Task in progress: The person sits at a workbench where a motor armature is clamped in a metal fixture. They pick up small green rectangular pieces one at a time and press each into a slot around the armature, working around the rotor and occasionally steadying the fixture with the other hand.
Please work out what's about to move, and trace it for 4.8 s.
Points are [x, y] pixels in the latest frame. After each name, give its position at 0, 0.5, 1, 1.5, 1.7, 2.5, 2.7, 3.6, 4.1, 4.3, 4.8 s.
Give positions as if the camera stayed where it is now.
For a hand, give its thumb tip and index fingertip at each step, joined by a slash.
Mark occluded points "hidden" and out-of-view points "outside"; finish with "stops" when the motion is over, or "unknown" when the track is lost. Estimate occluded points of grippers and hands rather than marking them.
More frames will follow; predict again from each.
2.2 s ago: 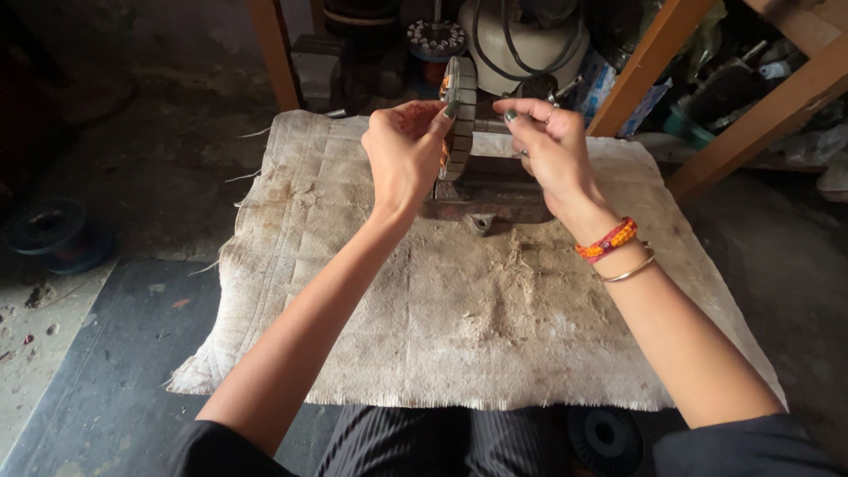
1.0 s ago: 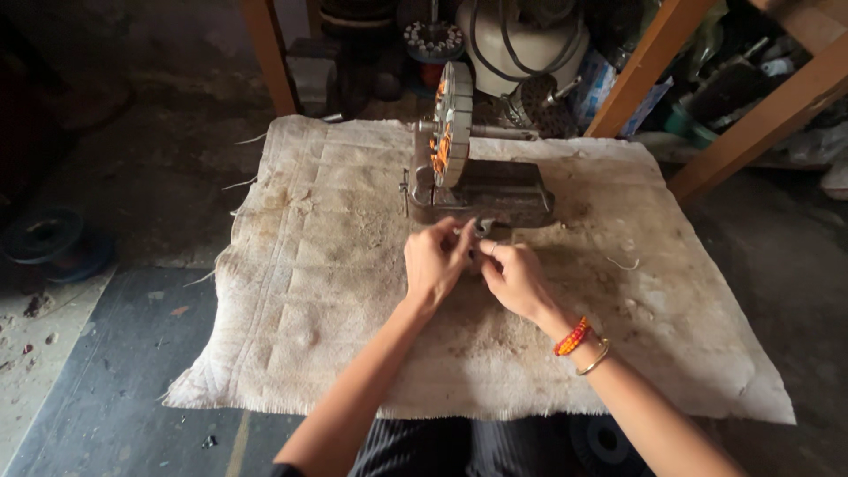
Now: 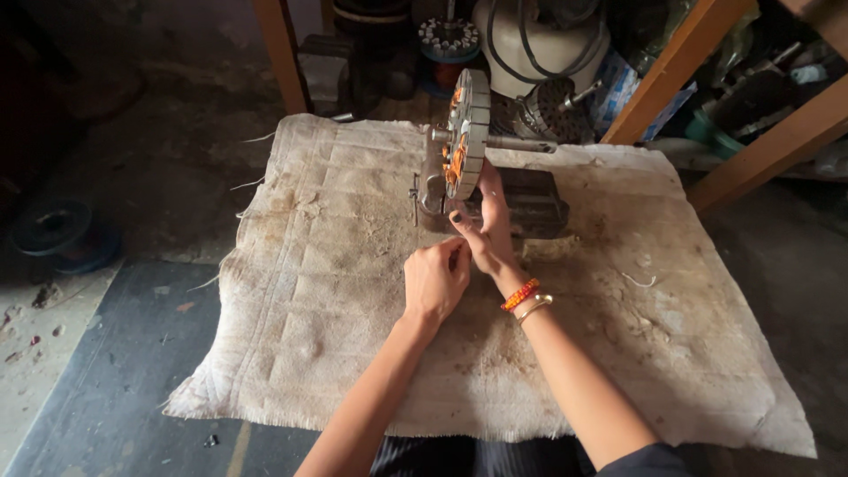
left hand: [465, 249]/[466, 251] [462, 244]/[463, 246] [463, 243]/[464, 245] [465, 248]/[465, 250] [466, 248]/[464, 253] [466, 249]/[465, 252] [466, 248]/[465, 253] [475, 249]/[471, 250] [480, 215]/[425, 110] [474, 212]/[448, 120] [478, 213]/[448, 122]
right hand: [446, 210]/[471, 143] [446, 183]/[455, 146] [445, 177]/[459, 139] [517, 176]/[520, 151] [505, 142]/[503, 139] [497, 138]/[499, 121] [490, 142]/[492, 144] [499, 149]/[502, 153] [499, 153]/[500, 147] stops

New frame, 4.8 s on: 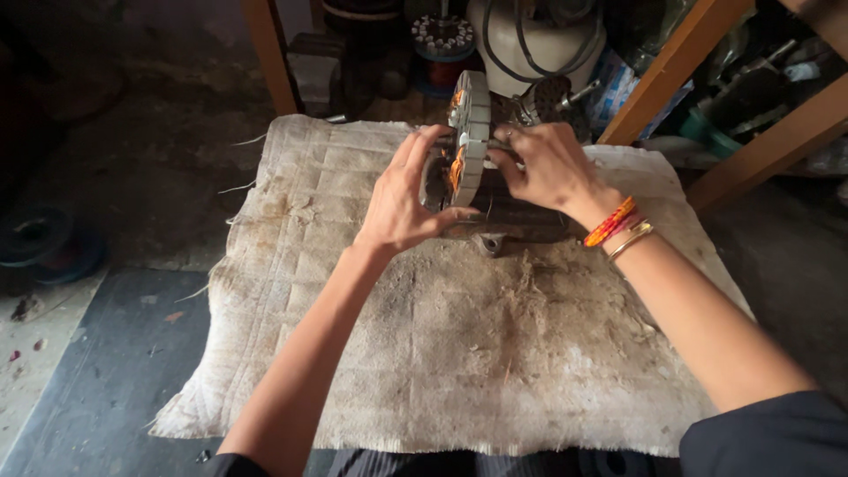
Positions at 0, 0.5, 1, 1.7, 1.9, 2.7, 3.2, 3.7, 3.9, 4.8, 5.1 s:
thin copper wire: [489, 208] [489, 208] [489, 208] [489, 208] [489, 208] [483, 193] [471, 197] hidden hidden [552, 240] [553, 216]
left hand: [475, 216]/[444, 124] [420, 202]/[400, 160] [425, 223]/[406, 162] [427, 207]/[412, 164] [419, 202]/[403, 165] [493, 206]/[481, 189] [450, 205]/[464, 218] [456, 184]/[477, 202] [419, 160]/[442, 165] [412, 133]/[435, 109] [432, 140]/[432, 106]
right hand: [496, 152]/[495, 147] [495, 153]/[495, 145] [495, 154]/[496, 149] [509, 134]/[512, 145] [528, 147]/[517, 133] [520, 179]/[514, 170] [496, 197]/[490, 181] [512, 168]/[511, 165] [504, 166]/[502, 160] [525, 131]/[506, 138] [538, 118]/[525, 106]

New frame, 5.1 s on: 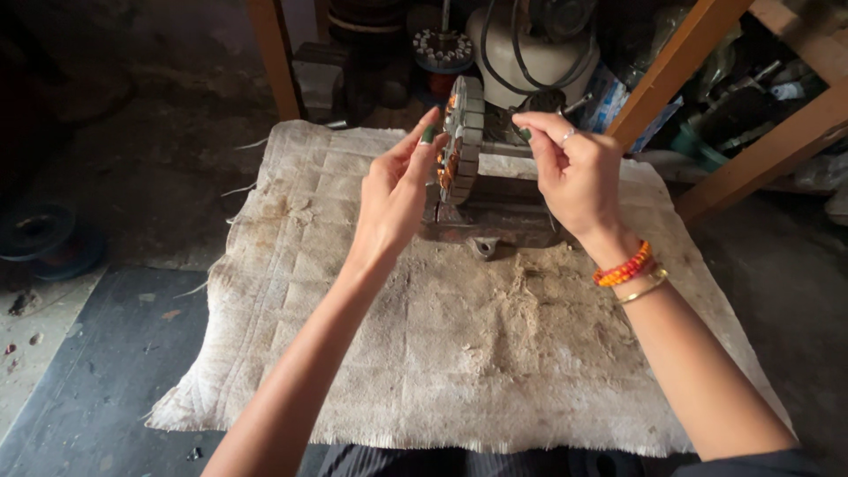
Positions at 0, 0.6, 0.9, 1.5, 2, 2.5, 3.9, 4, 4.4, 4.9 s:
thin copper wire: [546, 223] [522, 211] [510, 205] [485, 194] [442, 159] [455, 170] [477, 188] [470, 183] [440, 160] [444, 169]
left hand: [430, 146]/[431, 114] [415, 170]/[431, 147] [456, 217]/[502, 188] [477, 232]/[492, 218] [411, 152]/[425, 147] [428, 150]/[431, 146] [473, 230]/[496, 212] [480, 236]/[498, 223] [413, 146]/[428, 138] [421, 143]/[421, 129]
right hand: [533, 128]/[520, 116] [555, 165]/[541, 149] [544, 228]/[525, 214] [494, 201]/[469, 179] [503, 179]/[491, 157] [487, 184]/[460, 183] [522, 191]/[499, 176] [502, 195]/[476, 183] [500, 171]/[485, 156] [481, 187]/[458, 184]

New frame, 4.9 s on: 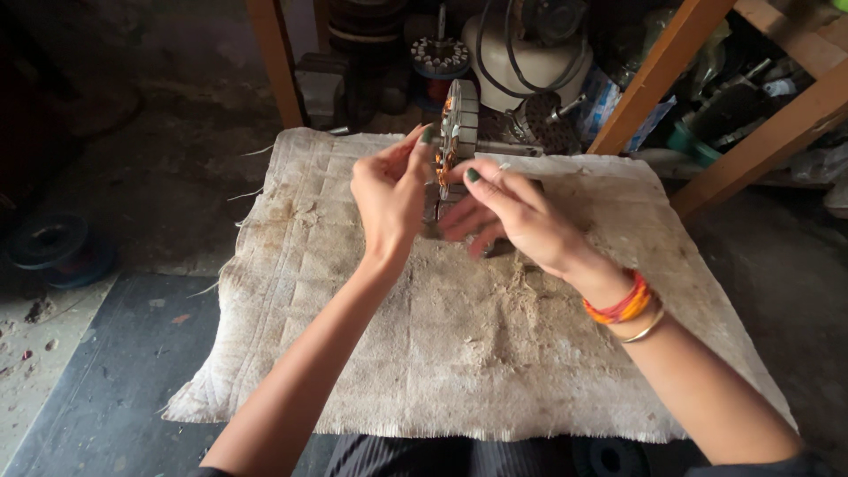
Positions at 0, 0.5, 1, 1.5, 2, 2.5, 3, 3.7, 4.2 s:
thin copper wire: [444, 170] [455, 175] [465, 179] [475, 184] [442, 161] [436, 159] [409, 176] [454, 188] [484, 196]
left hand: [421, 146]/[421, 133] [441, 129]/[436, 126] [417, 158]/[419, 128] [475, 222]/[489, 204] [425, 154]/[438, 150] [411, 153]/[426, 148] [415, 152]/[424, 140] [434, 129]/[432, 123] [448, 160]/[460, 146]
right hand: [480, 186]/[457, 185] [516, 138]/[499, 130] [533, 203]/[512, 208] [531, 205]/[505, 193] [495, 168]/[482, 158] [490, 166]/[480, 148] [496, 163]/[488, 145] [513, 135]/[498, 126] [511, 223]/[489, 223]

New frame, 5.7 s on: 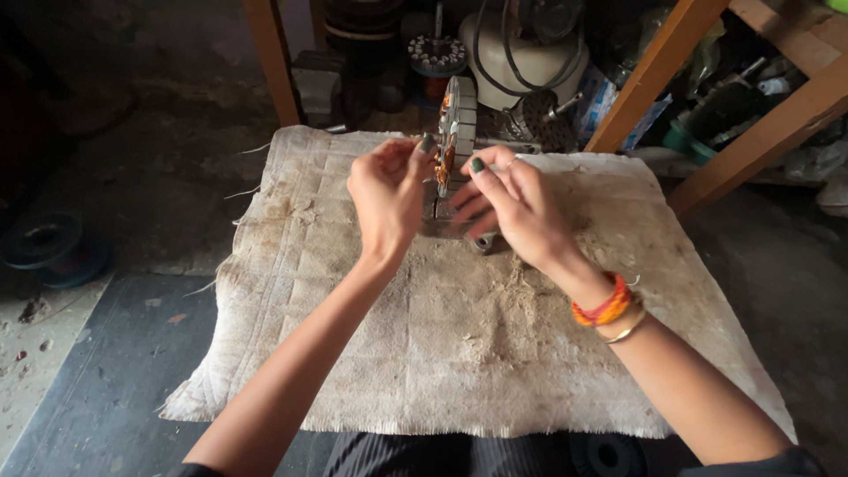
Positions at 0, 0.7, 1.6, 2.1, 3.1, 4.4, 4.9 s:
thin copper wire: [448, 175] hidden [473, 184] hidden hidden [405, 187] [438, 174]
left hand: [419, 150]/[424, 147] [429, 144]/[430, 126] [447, 208]/[470, 194] [404, 148]/[421, 144] [432, 136]/[429, 129] [408, 150]/[421, 144] [425, 135]/[419, 126]
right hand: [479, 175]/[467, 172] [512, 165]/[497, 164] [488, 193]/[469, 174] [483, 162]/[480, 153] [515, 156]/[496, 151] [494, 156]/[478, 146] [462, 197]/[437, 193]

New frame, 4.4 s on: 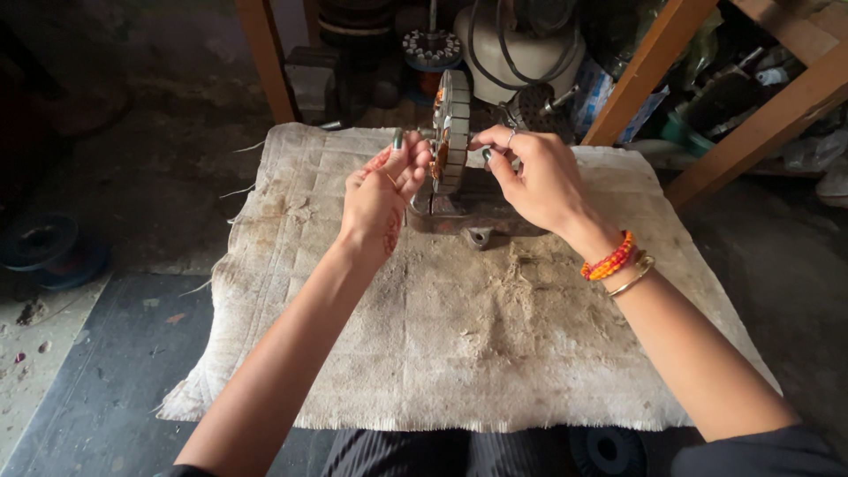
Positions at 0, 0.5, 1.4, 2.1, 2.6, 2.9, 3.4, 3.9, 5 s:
thin copper wire: [401, 183] [433, 170] hidden [474, 183] [450, 170] [409, 188] [407, 190] [401, 195] hidden
left hand: [404, 146]/[417, 140] [420, 131]/[414, 121] [417, 146]/[416, 126] [471, 212]/[484, 202] [437, 164]/[445, 157] [414, 149]/[431, 141] [417, 153]/[431, 148] [411, 149]/[427, 143] [429, 129]/[415, 111]
right hand: [490, 151]/[474, 140] [458, 192]/[433, 188] [517, 215]/[496, 217] [510, 184]/[491, 167] [485, 192]/[474, 175] [486, 167]/[471, 159] [483, 159]/[474, 131] [490, 159]/[481, 150] [513, 132]/[496, 122]

